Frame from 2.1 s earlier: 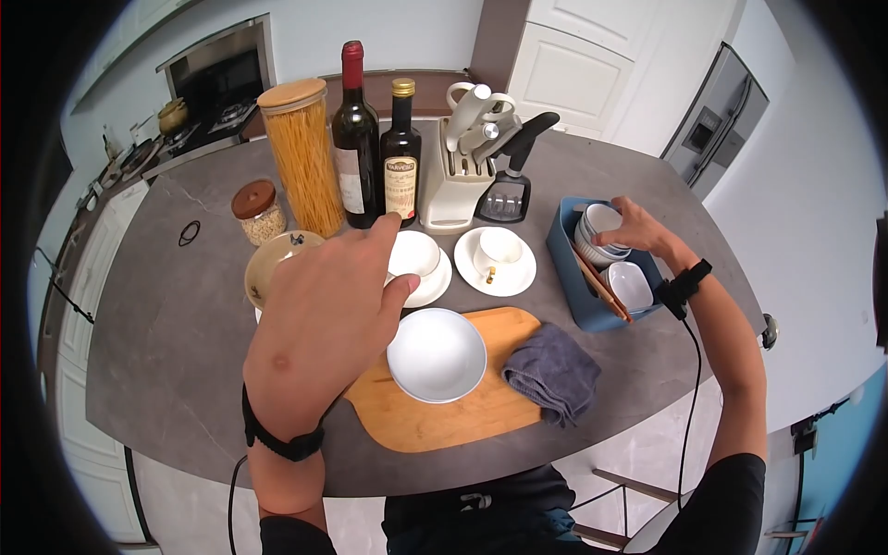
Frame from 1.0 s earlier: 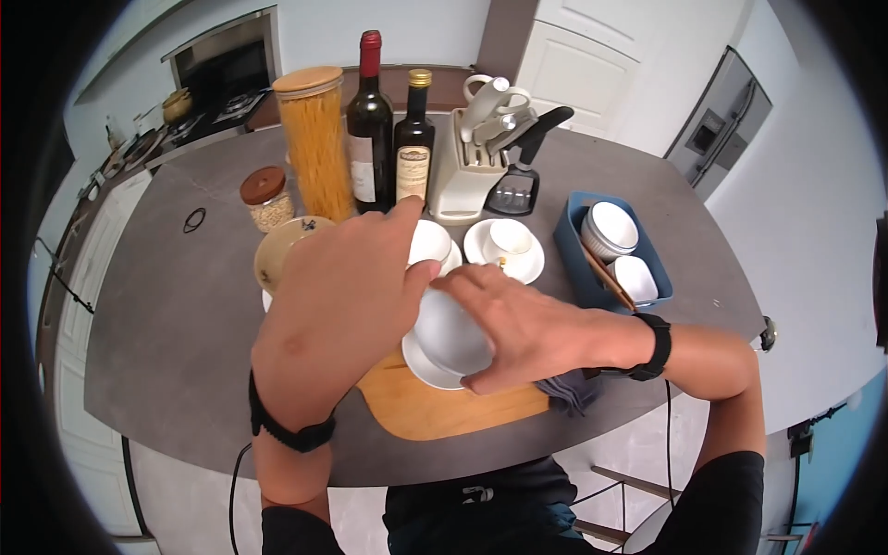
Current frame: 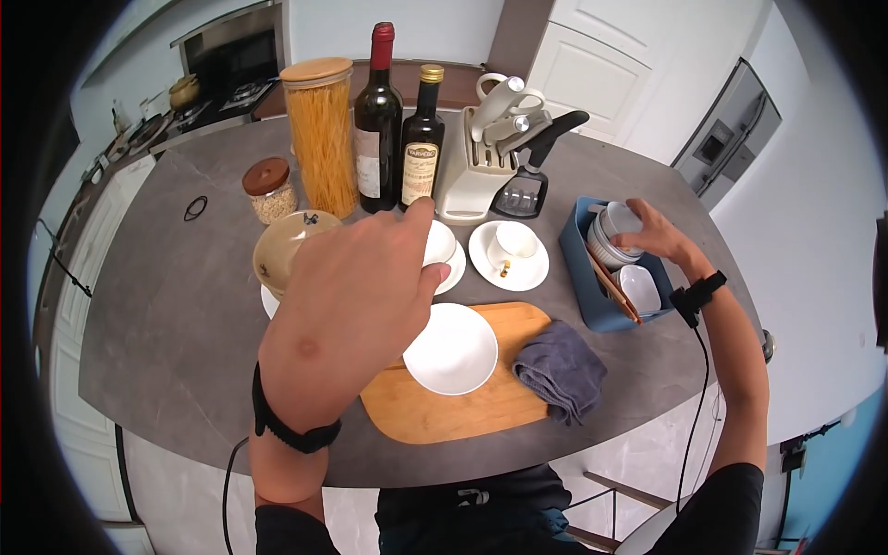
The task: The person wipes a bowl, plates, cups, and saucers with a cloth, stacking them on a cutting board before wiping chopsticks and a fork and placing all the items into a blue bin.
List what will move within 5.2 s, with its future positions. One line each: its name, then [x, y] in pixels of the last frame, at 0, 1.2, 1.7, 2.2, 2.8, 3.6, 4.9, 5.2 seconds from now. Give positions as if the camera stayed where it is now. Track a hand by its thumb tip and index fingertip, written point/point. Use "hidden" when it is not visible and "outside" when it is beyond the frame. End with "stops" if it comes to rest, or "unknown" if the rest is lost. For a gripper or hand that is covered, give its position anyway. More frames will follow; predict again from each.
white round bowl: [451, 348] [532, 269] [626, 220] stops
small white square dish: [640, 289] [640, 289] [640, 289] [640, 289] [631, 291] [652, 278] [533, 317] [548, 315]
left hand: [429, 270]/[416, 222] [424, 274]/[410, 224] [439, 290]/[431, 235] [437, 286]/[427, 237] [445, 299]/[431, 247] [432, 297]/[403, 274] [486, 317]/[489, 279] [525, 348]/[525, 331]
right hand: [616, 241]/[627, 204] [536, 319]/[528, 214] [624, 238]/[633, 198] [634, 245]/[656, 234] [611, 291]/[640, 272] [633, 292]/[663, 256] [554, 362]/[569, 301] [540, 409]/[565, 362]

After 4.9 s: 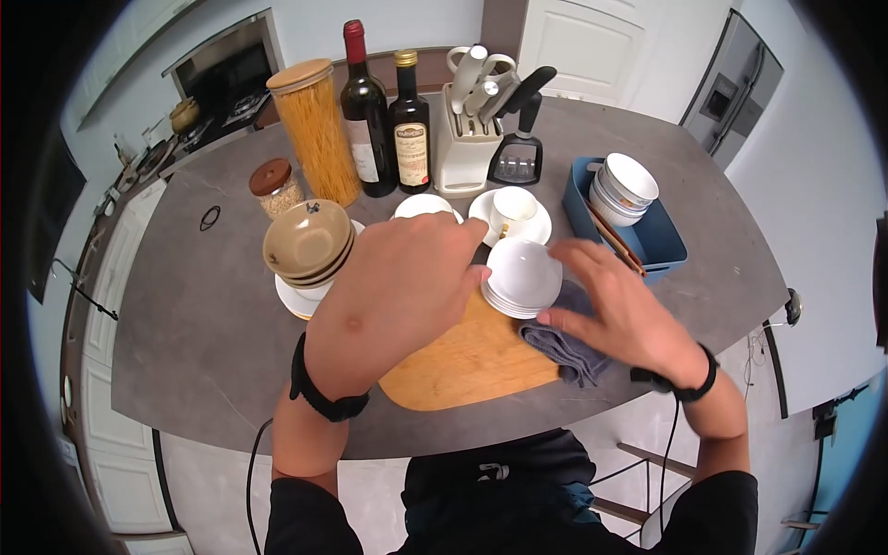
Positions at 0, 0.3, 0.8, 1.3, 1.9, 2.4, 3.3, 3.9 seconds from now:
small white square dish: [524, 272] [544, 270] [552, 270] [511, 395] [509, 370] [471, 355] [519, 372] [519, 372]
dark gray cloth: [569, 344] [575, 323] [630, 308] [519, 336] [489, 428] [595, 357] [603, 345] [543, 353]
left hand: [470, 272]/[471, 236] [520, 305]/[521, 288] [528, 299]/[527, 289] [486, 404]/[494, 388] [473, 421]/[489, 375] [440, 392]/[447, 366] [532, 318]/[541, 299] [504, 410]/[517, 376]
right hand: [550, 316]/[560, 253] [550, 371]/[571, 320] [649, 311]/[632, 305] [511, 356]/[522, 300] [516, 385]/[457, 378] [617, 348]/[596, 326] [639, 335]/[609, 315] [529, 383]/[538, 335]

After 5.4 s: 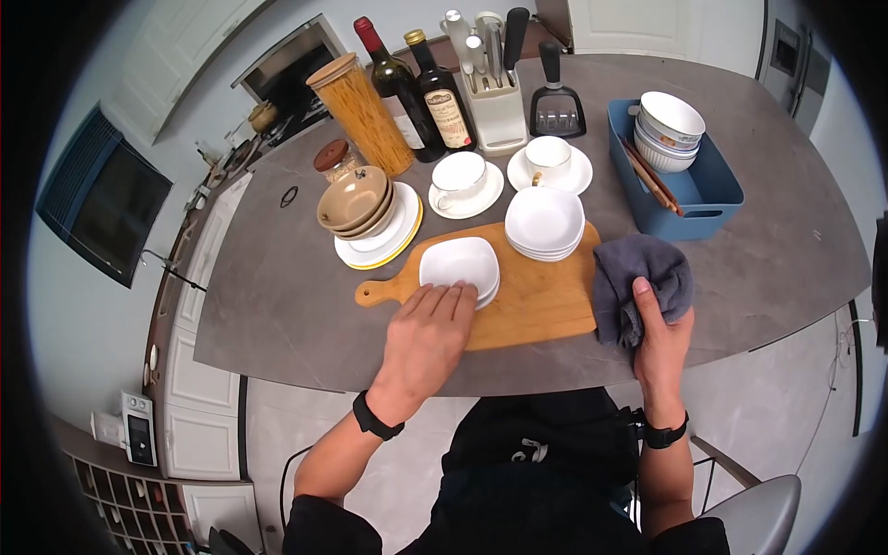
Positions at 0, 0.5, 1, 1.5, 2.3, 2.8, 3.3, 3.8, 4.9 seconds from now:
small white square dish: [544, 218] [544, 218] [549, 216] [533, 234] [498, 272] [448, 263] [462, 267] [450, 271] [450, 271]
small white square dish: hidden hidden hidden [539, 221] [539, 221] [539, 221] [539, 221] [558, 218] [535, 283]
dark gray cloth: [640, 284] [639, 285] [647, 281] [551, 259] [519, 370] [649, 271] [660, 280] [659, 281] [542, 355]
left hand: [450, 317]/[469, 286] [459, 322]/[473, 287] [541, 256]/[544, 247] [527, 285]/[544, 255] [483, 344]/[504, 305] [442, 314]/[451, 288] [444, 325]/[469, 292] [544, 263]/[556, 239] [506, 349]/[532, 320]
right hand: [642, 278]/[646, 259] [638, 283]/[646, 260] [672, 277]/[663, 252] [529, 293]/[557, 232] [539, 301]/[496, 290] [661, 265]/[652, 244] [668, 272]/[661, 261] [680, 276]/[670, 255] [588, 276]/[527, 267]

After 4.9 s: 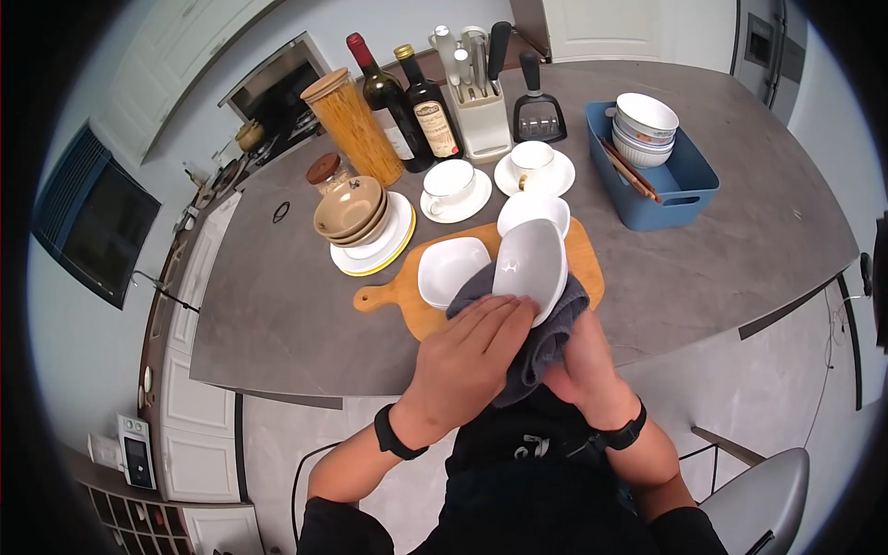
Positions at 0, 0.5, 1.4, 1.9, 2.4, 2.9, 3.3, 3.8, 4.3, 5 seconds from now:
small white square dish: [530, 266] [452, 260] [444, 263] [444, 263] [444, 263] [444, 263] [444, 263] hidden hidden hidden
small white square dish: [534, 211] [534, 211] [534, 211] [538, 217] [533, 231] [526, 253] [482, 256] [454, 259] [465, 253] [453, 272]
small white square dish: hidden hidden hidden [531, 223] [531, 223] [531, 223] [531, 223] [531, 223] [531, 223] [562, 221]
dark gray cloth: [541, 337] [587, 287] [656, 255] [663, 266] [608, 243] [545, 339] [574, 297] [654, 260] [660, 253] [662, 257]
left hand: [508, 333]/[530, 301] [449, 315]/[459, 285] [500, 290]/[510, 257] [538, 251]/[531, 242] [545, 288]/[559, 255] [517, 331]/[537, 289] [463, 322]/[488, 291] [448, 307]/[477, 272] [470, 299]/[487, 267] [552, 248]/[550, 244]
right hand: [578, 259]/[521, 258] [601, 271]/[588, 254] [649, 259]/[643, 257] [665, 263]/[649, 251] [556, 262]/[587, 215] [578, 255]/[514, 263] [587, 270]/[565, 258] [651, 254]/[649, 248] [646, 261]/[645, 251] [658, 260]/[643, 239]

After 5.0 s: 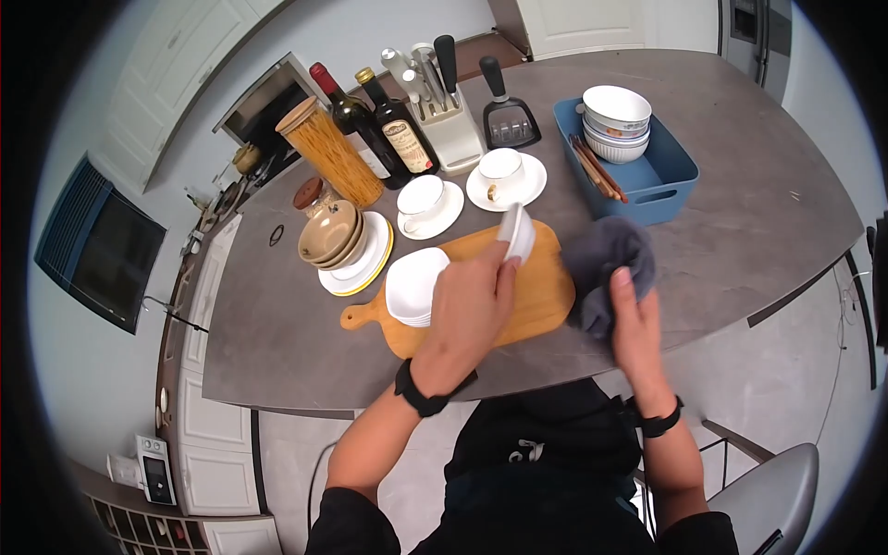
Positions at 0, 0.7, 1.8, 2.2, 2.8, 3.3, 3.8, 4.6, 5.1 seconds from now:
small white square dish: [516, 234] [481, 291] [401, 283] [384, 288] [397, 283] [418, 290] [425, 301] [467, 224] [650, 130]
dark gray cloth: [606, 271] [518, 373] [540, 261] [565, 261] stops
left hand: [508, 262]/[508, 258] [479, 362]/[501, 317] [386, 338]/[409, 299] [305, 186]/[302, 152] [272, 160]/[269, 141] [258, 153]/[258, 129] [256, 156]/[256, 129] [283, 151]/[280, 121] [293, 151]/[290, 118]
right hand: [619, 268]/[608, 244] [546, 284]/[481, 294] [524, 293]/[535, 238] [412, 313]/[394, 233] [399, 295]/[407, 230] [417, 279]/[442, 272] [426, 285]/[446, 276] [465, 206]/[479, 198] [646, 112]/[657, 111]

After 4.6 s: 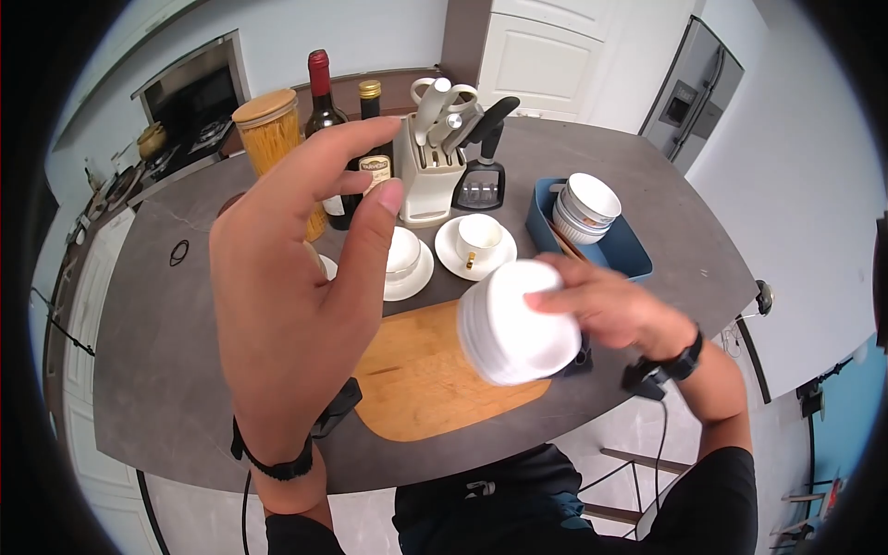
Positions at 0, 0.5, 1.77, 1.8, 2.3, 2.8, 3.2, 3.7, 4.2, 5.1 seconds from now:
small white square dish: [529, 318] [633, 234] [596, 250] [595, 250] [597, 248] [616, 261] stops
bundle of wooden chopsticks: [566, 246] [566, 246] [566, 246] [566, 246] [566, 246] [566, 246] [581, 261] [593, 256] [458, 354] [457, 320]
left hand: [383, 188]/[387, 133] [406, 198]/[415, 140] [463, 241]/[475, 179] [464, 243]/[476, 181] [461, 256]/[470, 188] [436, 247]/[438, 174] [471, 252]/[471, 184] [521, 310]/[503, 283] [461, 323]/[474, 319] [452, 368]/[447, 345]
right hand: [525, 298]/[507, 281] [635, 219]/[633, 214] [586, 263]/[602, 230] [584, 263]/[602, 230] [579, 275]/[615, 233] [612, 243]/[610, 222] [559, 258]/[576, 267] [600, 276]/[589, 263] [483, 408]/[461, 427] [445, 321]/[427, 332]

